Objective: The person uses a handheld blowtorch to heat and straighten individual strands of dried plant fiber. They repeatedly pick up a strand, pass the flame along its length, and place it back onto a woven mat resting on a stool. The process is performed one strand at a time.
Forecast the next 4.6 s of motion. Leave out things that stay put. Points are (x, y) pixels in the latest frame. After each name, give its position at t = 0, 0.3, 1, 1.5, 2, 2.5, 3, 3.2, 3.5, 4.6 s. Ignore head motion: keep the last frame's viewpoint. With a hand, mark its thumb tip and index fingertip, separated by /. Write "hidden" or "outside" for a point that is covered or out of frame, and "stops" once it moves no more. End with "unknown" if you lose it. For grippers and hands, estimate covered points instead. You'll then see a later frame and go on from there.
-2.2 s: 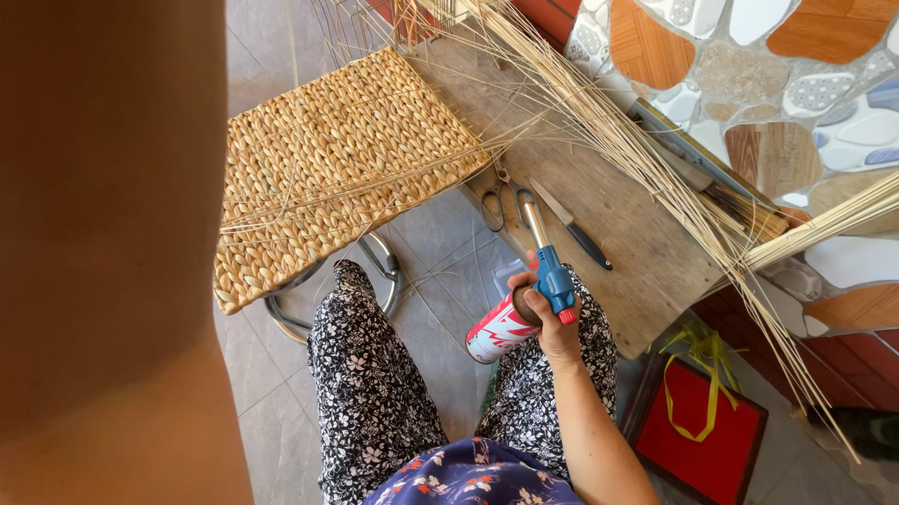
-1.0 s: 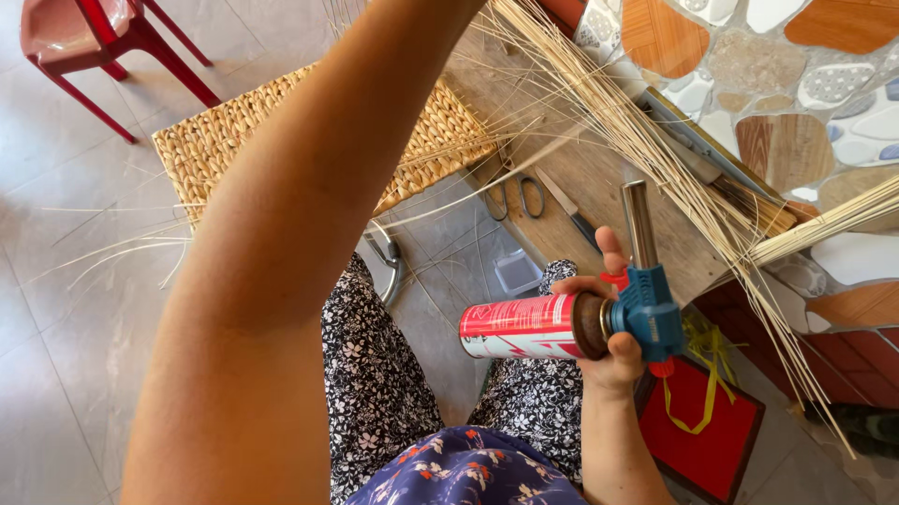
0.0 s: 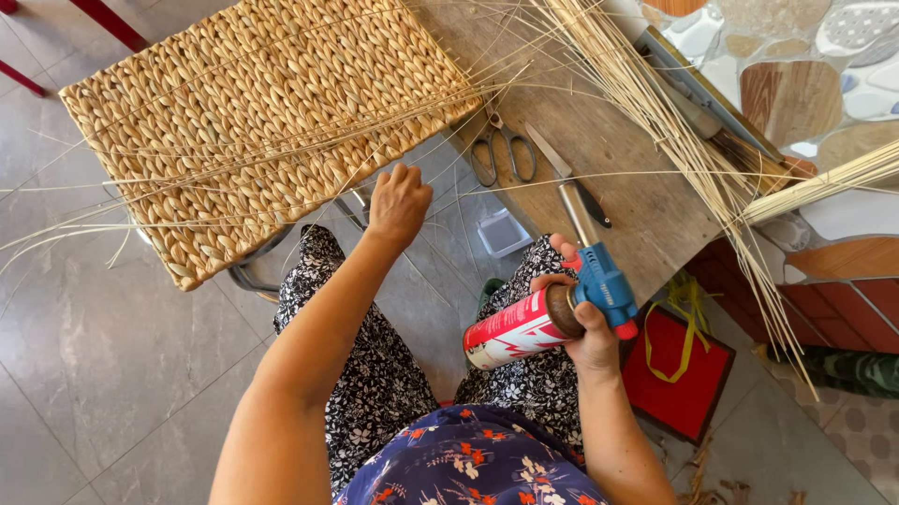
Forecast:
blowtorch with blue head and red-white gas canister: (562, 311) (539, 287) (553, 244) (508, 283) (448, 344) (447, 332) (443, 342) (450, 330) (491, 300) (446, 346)
long thin pale fiber strand: (520, 185) (497, 169) (471, 221) (408, 198) (374, 189) (392, 200) (431, 190) (440, 195) (451, 197) (453, 190)
left hand: (426, 198)/(425, 198) (472, 169)/(474, 159) (296, 286)/(310, 275) (285, 290)/(298, 274) (300, 288)/(311, 269) (297, 305)/(311, 292) (290, 315)/(307, 303) (289, 318)/(305, 306) (280, 326)/(296, 313) (283, 326)/(299, 314)
right hand: (582, 307)/(565, 242) (554, 280)/(540, 217) (570, 231)/(555, 179) (519, 278)/(503, 214) (443, 356)/(424, 299) (441, 338)/(428, 286) (438, 350)/(423, 294) (447, 335)/(433, 279) (492, 293)/(486, 241) (440, 354)/(430, 299)

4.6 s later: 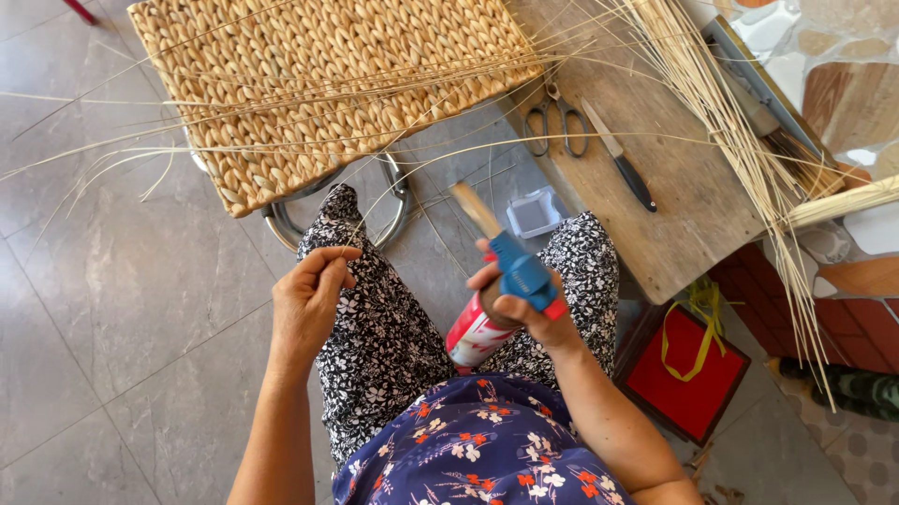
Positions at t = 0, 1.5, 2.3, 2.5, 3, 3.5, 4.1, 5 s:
blowtorch with blue head and red-white gas canister: (501, 299) (723, 251) (546, 289) (561, 288) (553, 287) (525, 295) (571, 283) (574, 302)
long thin pale fiber strand: (548, 136) (613, 116) (501, 154) (514, 142) (522, 148) (519, 148) (508, 186) (505, 278)
left hand: (340, 260)/(356, 251) (406, 266)/(419, 265) (287, 303)/(303, 298) (287, 307)/(303, 302) (289, 310)/(305, 307) (287, 318)/(305, 313) (239, 340)/(256, 333) (451, 307)/(446, 291)
right hand: (500, 303)/(487, 253) (733, 240)/(761, 191) (550, 286)/(538, 233) (570, 283)/(559, 232) (563, 282)/(553, 234) (531, 289)/(524, 239) (588, 277)/(580, 227) (589, 301)/(576, 245)

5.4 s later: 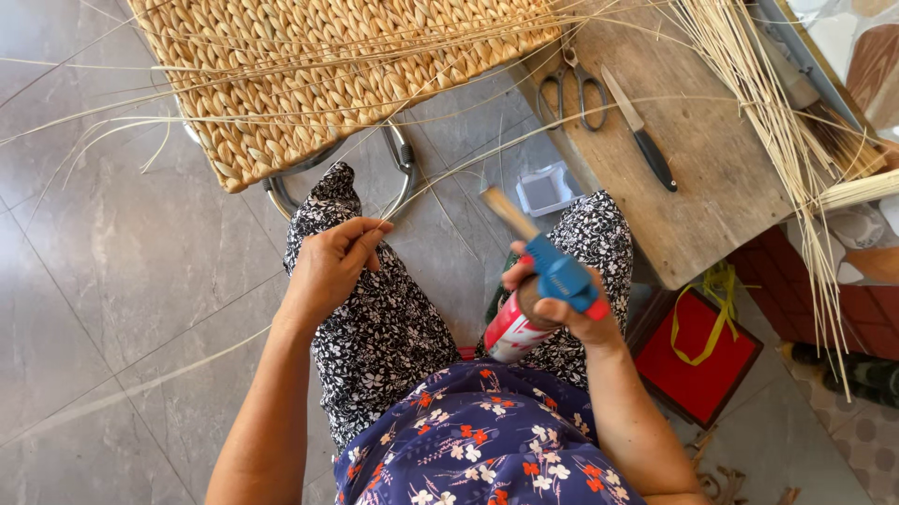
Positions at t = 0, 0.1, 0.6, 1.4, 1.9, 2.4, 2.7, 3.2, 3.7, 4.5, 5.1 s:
blowtorch with blue head and red-white gas canister: (538, 299) (520, 304) (539, 282) (548, 277) (584, 269) (568, 245) (563, 256) (538, 192) (555, 156) (507, 269) (505, 279)
long thin pale fiber strand: (435, 180) (434, 182) (418, 191) (431, 184) (414, 177) (406, 205) (404, 210) (447, 198) (452, 177) (496, 99) (488, 87)
left hand: (379, 233)/(389, 228) (378, 232)/(388, 228) (368, 241)/(380, 234) (357, 248)/(367, 240) (340, 259)/(353, 251) (336, 279)/(348, 271) (369, 255)/(384, 249) (393, 233)/(405, 220) (322, 280)/(339, 283) (339, 253)/(359, 261) (348, 247)/(371, 244)
right hand: (541, 306)/(523, 254) (521, 308)/(503, 260) (540, 282)/(530, 228) (557, 273)/(547, 220) (596, 261)/(587, 214) (577, 236)/(569, 192) (577, 248)/(559, 192) (545, 181)/(533, 124) (567, 135)/(553, 82) (499, 269)/(485, 221) (501, 279)/(487, 227)

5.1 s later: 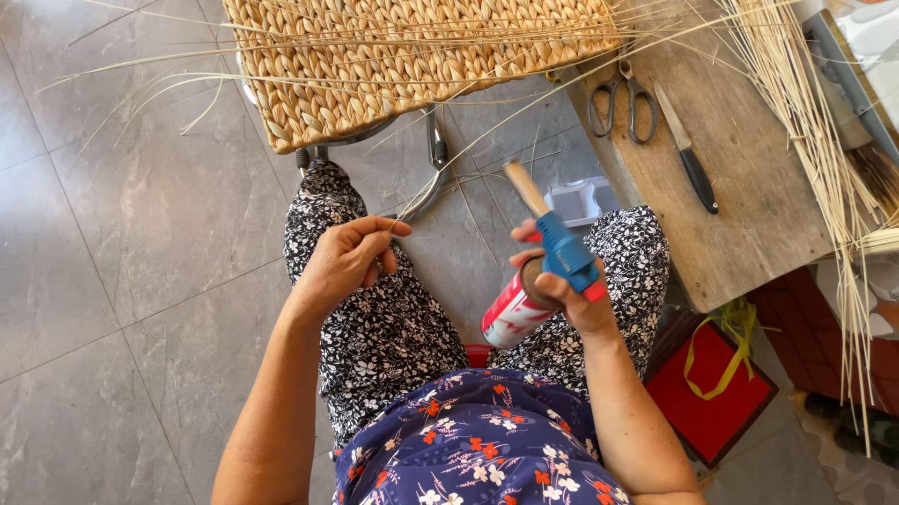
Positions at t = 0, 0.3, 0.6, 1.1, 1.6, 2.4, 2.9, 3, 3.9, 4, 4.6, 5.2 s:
blowtorch with blue head and red-white gas canister: (539, 283) (513, 296) (522, 289) (525, 289) (553, 272) (569, 254) (557, 200) (564, 193) (569, 199) (570, 199) (561, 207) (567, 218)
long thin pale fiber strand: (548, 94) (557, 100) (545, 93) (554, 98) (562, 103) (544, 131) (530, 135) (535, 149) (540, 158) (545, 157) (529, 160) (511, 179)
left hand: (387, 232)/(409, 232) (399, 227)/(417, 233) (400, 229)/(415, 239) (400, 234)/(414, 243) (395, 239)/(411, 247) (346, 274)/(364, 279) (323, 286)/(342, 289) (319, 287)/(338, 290) (408, 201)/(398, 159) (408, 207)/(403, 181) (394, 209)/(382, 170) (417, 228)/(422, 211)
right hand: (538, 282)/(527, 230) (508, 296)/(496, 247) (519, 288)/(509, 236) (523, 283)/(514, 234) (562, 262)/(556, 213) (582, 249)/(567, 186) (572, 187)/(558, 127) (581, 181)/(568, 121) (584, 188)/(570, 134) (582, 189)/(571, 134) (566, 194)/(558, 142) (569, 209)/(561, 158)

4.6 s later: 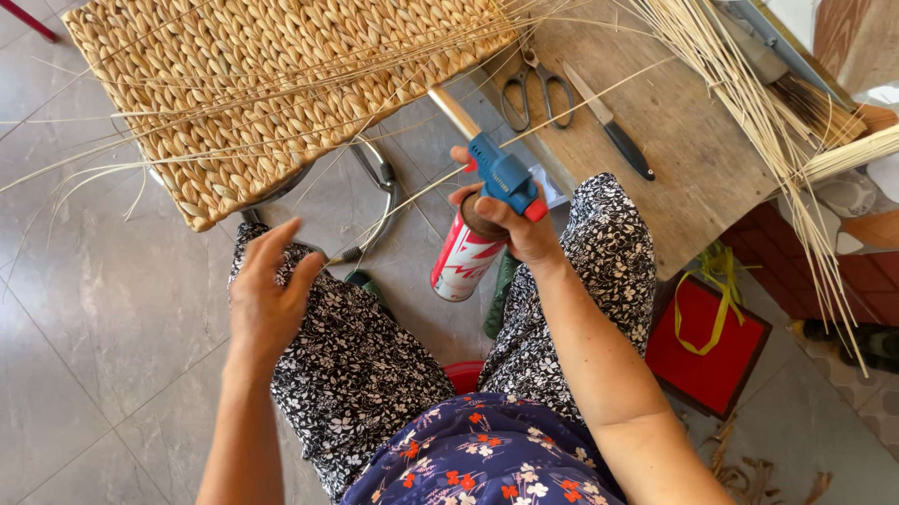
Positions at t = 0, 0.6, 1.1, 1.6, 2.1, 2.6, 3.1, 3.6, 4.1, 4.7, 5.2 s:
blowtorch with blue head and red-white gas canister: (485, 217) (493, 226) (496, 239) (491, 241) (497, 241) (505, 240) (514, 223) (456, 258) (545, 282) (534, 269) (558, 267)
long thin pale fiber strand: (442, 180) (431, 202) (368, 152) (361, 175) (368, 171) (368, 175) (392, 218) (396, 238) (375, 183) (390, 182) (430, 155)
left hand: (324, 257)/(305, 221) (353, 268)/(357, 250) (327, 208)/(339, 206) (325, 228)/(337, 224) (316, 242)/(327, 238) (306, 258)/(318, 254) (301, 318)/(317, 311) (365, 302)/(364, 273) (333, 246)/(347, 239) (341, 245)/(354, 239) (348, 245)/(361, 239)
right hand: (482, 206)/(470, 154) (489, 220)/(476, 168) (489, 238)/(473, 185) (490, 236)/(472, 187) (495, 233)/(481, 183) (506, 227)/(492, 179) (524, 213)/(501, 158) (447, 263)/(428, 200) (545, 291)/(516, 219) (533, 272)/(512, 206) (559, 266)/(535, 205)

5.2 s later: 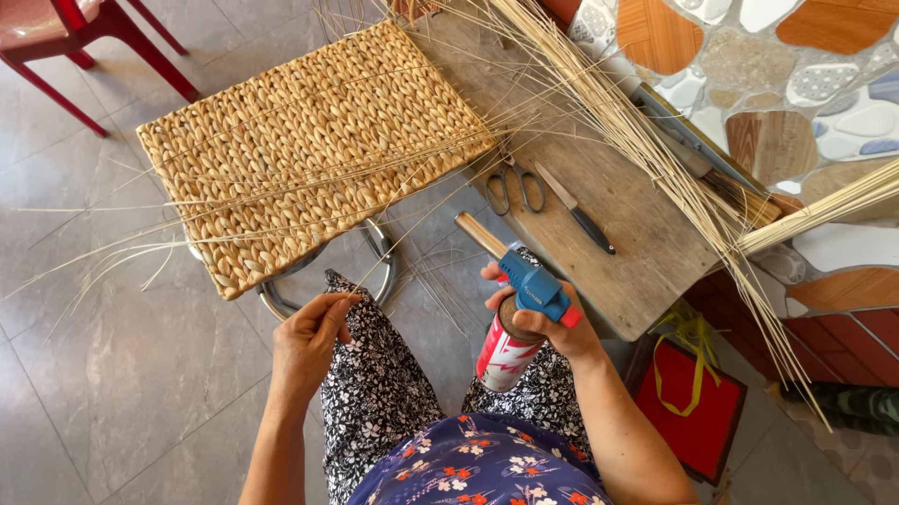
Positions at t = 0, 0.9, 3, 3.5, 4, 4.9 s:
blowtorch with blue head and red-white gas canister: (521, 317) (603, 251) (529, 285) (518, 283) (530, 287) (579, 310)
long thin pale fiber strand: (414, 227) (435, 225) hidden (264, 89) (301, 81) (301, 81)
long thin pale fiber strand: hidden hidden hidden (342, 183) (342, 183) (397, 153)
right hand: (519, 314)/(501, 266) (614, 234)/(607, 195) (541, 283)/(521, 241) (526, 279)/(508, 250) (540, 283)/(523, 249) (592, 306)/(575, 258)

